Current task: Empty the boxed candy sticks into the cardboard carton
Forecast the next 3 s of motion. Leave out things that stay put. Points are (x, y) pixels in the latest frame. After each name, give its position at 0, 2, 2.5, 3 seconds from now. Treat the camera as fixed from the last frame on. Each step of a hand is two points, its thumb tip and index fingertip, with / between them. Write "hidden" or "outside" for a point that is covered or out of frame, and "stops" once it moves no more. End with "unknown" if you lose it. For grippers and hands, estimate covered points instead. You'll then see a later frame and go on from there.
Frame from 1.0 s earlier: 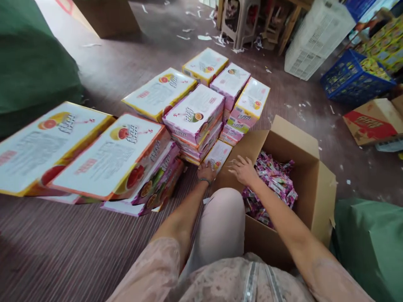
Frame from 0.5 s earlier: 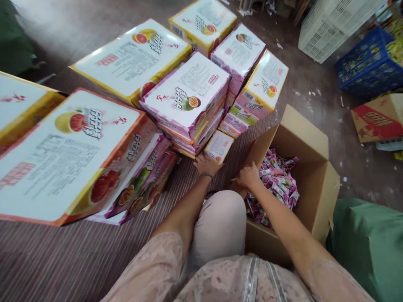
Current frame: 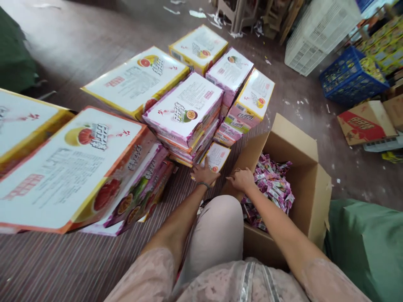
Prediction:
pink and yellow grapefruit candy box: (215, 159) (299, 211) (290, 189) (284, 192)
left hand: (218, 173)/(203, 158) (293, 166)/(299, 178) (271, 155)/(271, 159) (282, 159)/(288, 167)

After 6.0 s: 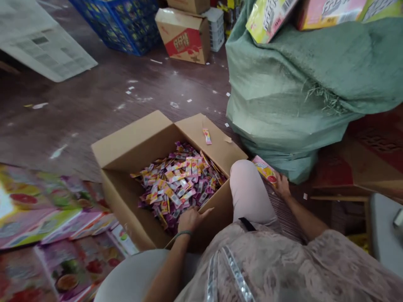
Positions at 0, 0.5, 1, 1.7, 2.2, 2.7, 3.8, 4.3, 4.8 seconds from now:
pink and yellow grapefruit candy box: (266, 170) (260, 159) (204, 93) hidden hidden hidden hidden hidden hidden
green and pink guava candy box: (125, 240) (125, 240) (125, 240) (125, 240) (125, 240) (133, 231) outside (97, 285) (131, 226)
left hand: (208, 207)/(198, 213) (209, 209)/(197, 215) (210, 209)/(200, 215) (215, 204)/(207, 208) (124, 264)/(114, 273) (157, 228)/(138, 242) outside outside/(97, 300) (104, 236)/(121, 219)
right hand: (269, 180)/(273, 172) (266, 177)/(270, 165) (209, 109)/(209, 98) (170, 174)/(171, 164) (203, 208)/(200, 201) (206, 208)/(201, 198) (201, 206)/(202, 196) (131, 241)/(129, 226) (128, 203)/(147, 190)

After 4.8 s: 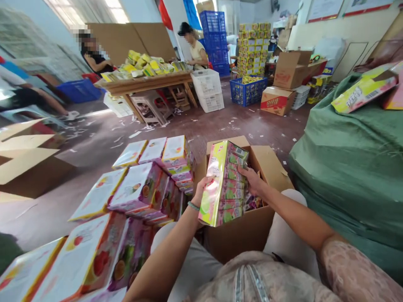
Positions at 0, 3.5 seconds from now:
left hand: (215, 179)/(220, 177) (220, 165)/(219, 169)

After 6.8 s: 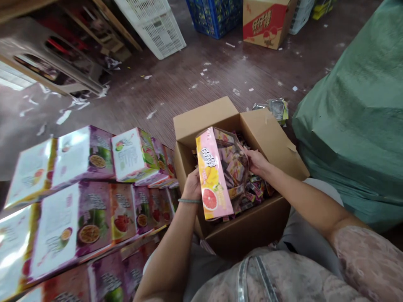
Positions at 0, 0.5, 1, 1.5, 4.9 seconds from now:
pink and yellow grapefruit candy box: (220, 172) (207, 161) (226, 154) (226, 150) (210, 151)
right hand: (238, 147)/(238, 149) (230, 150)/(225, 151) (235, 158)/(247, 136) (243, 162)/(245, 126) (246, 155)/(250, 136)

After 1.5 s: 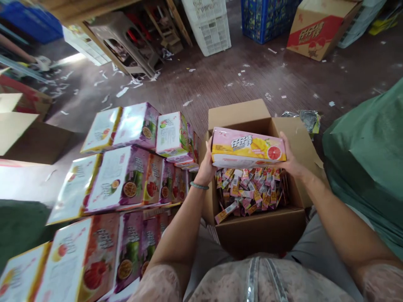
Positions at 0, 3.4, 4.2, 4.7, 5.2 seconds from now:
pink and yellow grapefruit candy box: (247, 148) (229, 147) (324, 104) stops
right hand: (269, 163)/(278, 129) (278, 157)/(282, 140) (286, 142)/(289, 143) (274, 147)/(275, 149) (294, 129)/(297, 125)

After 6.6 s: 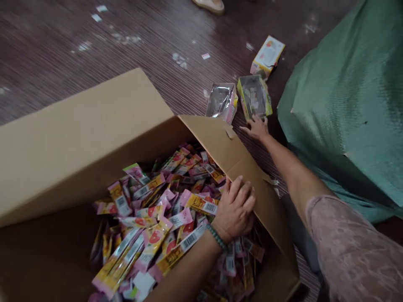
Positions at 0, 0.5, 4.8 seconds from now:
green and pink guava candy box: (254, 96) (253, 105) hidden
right hand: (241, 124)/(247, 120) (253, 117)/(258, 114) unknown

